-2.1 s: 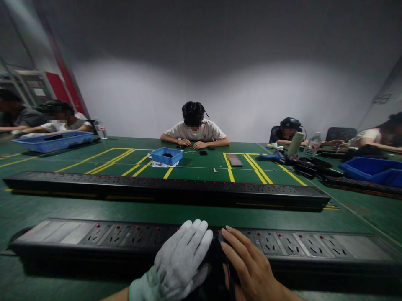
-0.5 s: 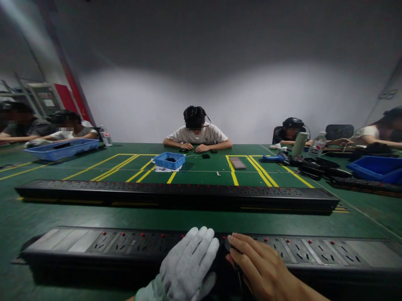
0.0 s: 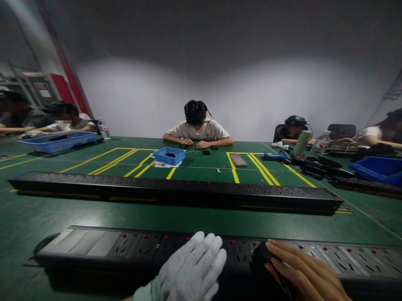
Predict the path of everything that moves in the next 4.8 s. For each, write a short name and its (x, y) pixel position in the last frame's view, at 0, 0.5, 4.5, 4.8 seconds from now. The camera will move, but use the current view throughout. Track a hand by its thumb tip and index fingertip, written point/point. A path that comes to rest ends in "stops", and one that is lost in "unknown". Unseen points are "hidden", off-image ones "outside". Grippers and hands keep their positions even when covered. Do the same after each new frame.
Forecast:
black power plug with cord: (261, 255) (286, 218) (245, 254) (231, 249)
left hand: (218, 277)/(225, 253) (217, 276)/(226, 255) (217, 276)/(226, 254) (213, 263)/(223, 252)
right hand: (284, 266)/(272, 266) (294, 225)/(292, 216) (309, 300)/(279, 260) (249, 269)/(232, 252)

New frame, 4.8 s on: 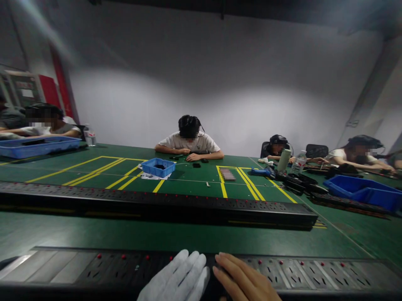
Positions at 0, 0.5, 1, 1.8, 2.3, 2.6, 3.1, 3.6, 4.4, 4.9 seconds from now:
left hand: (195, 281)/(205, 269) (197, 294)/(207, 273) stops
right hand: (230, 286)/(214, 269) (233, 292)/(216, 275) (233, 293)/(216, 276) (233, 295)/(216, 275) stops

